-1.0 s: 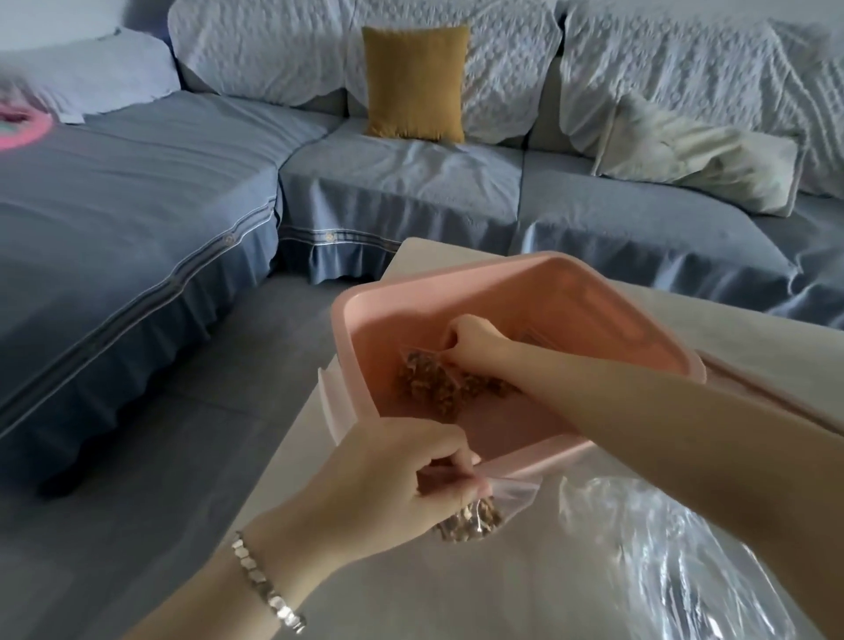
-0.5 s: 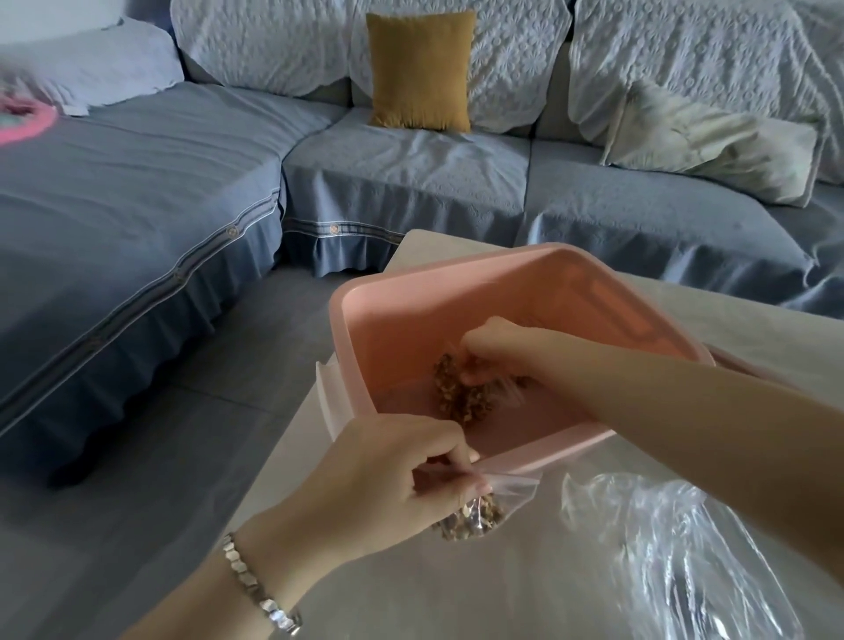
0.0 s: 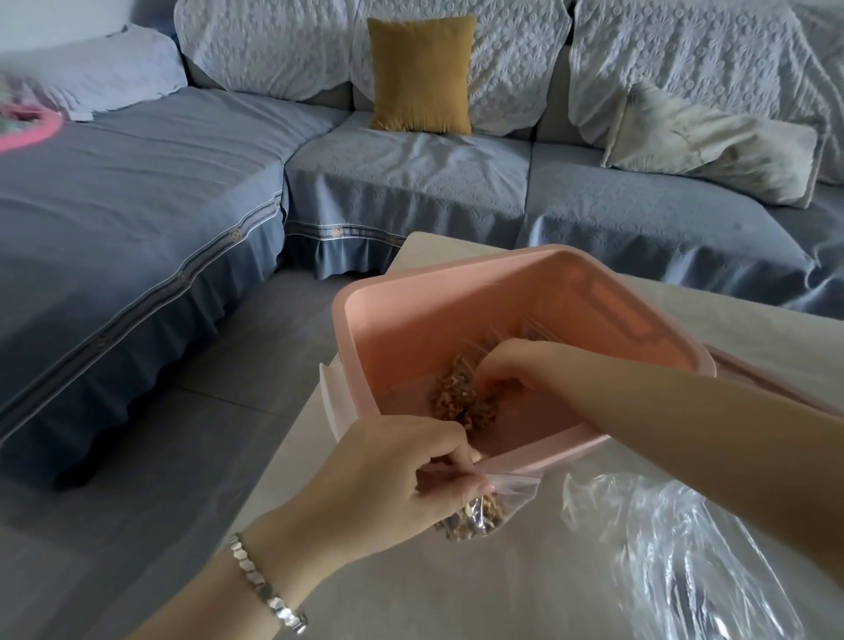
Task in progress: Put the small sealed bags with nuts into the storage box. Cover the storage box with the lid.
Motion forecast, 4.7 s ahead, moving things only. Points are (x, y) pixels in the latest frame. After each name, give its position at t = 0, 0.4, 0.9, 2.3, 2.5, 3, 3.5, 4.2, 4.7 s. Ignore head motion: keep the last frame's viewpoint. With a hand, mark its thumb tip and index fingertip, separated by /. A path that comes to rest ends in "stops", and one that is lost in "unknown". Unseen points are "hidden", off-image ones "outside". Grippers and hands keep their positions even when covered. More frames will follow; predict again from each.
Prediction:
small clear bag of nuts: (476, 511) (479, 510) (477, 508) hidden (450, 420) hidden hidden hidden hidden
small clear bag of nuts: (460, 395) (432, 378) (439, 372) (439, 372) (439, 372) (439, 372) hidden hidden hidden
pink ribbed lid with white handle: (772, 381) (772, 381) (772, 381) (772, 381) (772, 381) outside outside (552, 341) (536, 340)
left hand: (494, 483)/(474, 469) (493, 478)/(467, 463) (499, 466)/(485, 459) (518, 417)/(497, 408) (566, 454)/(544, 437) (581, 450)/(544, 418) (612, 415)/(592, 374) (389, 381)/(347, 402) (393, 381)/(357, 395)
right hand: (488, 389)/(488, 393) (446, 363)/(451, 356) (454, 384)/(455, 374) (651, 381)/(636, 374) outside/(835, 497) (838, 547)/(837, 541) outside (638, 421)/(622, 384) (657, 315)/(630, 308)

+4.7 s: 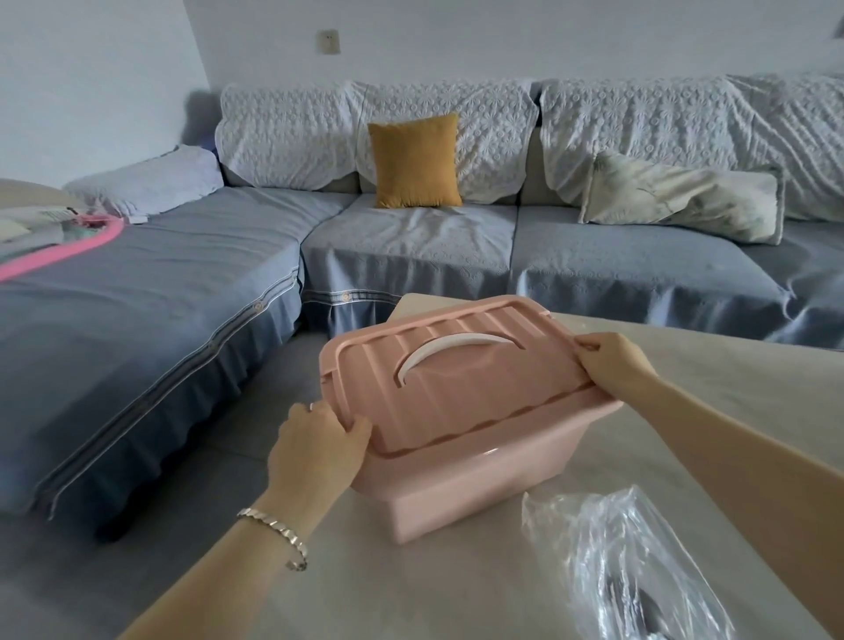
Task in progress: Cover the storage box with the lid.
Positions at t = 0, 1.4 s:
right hand: (579, 349)/(562, 346) (547, 420)/(565, 421)

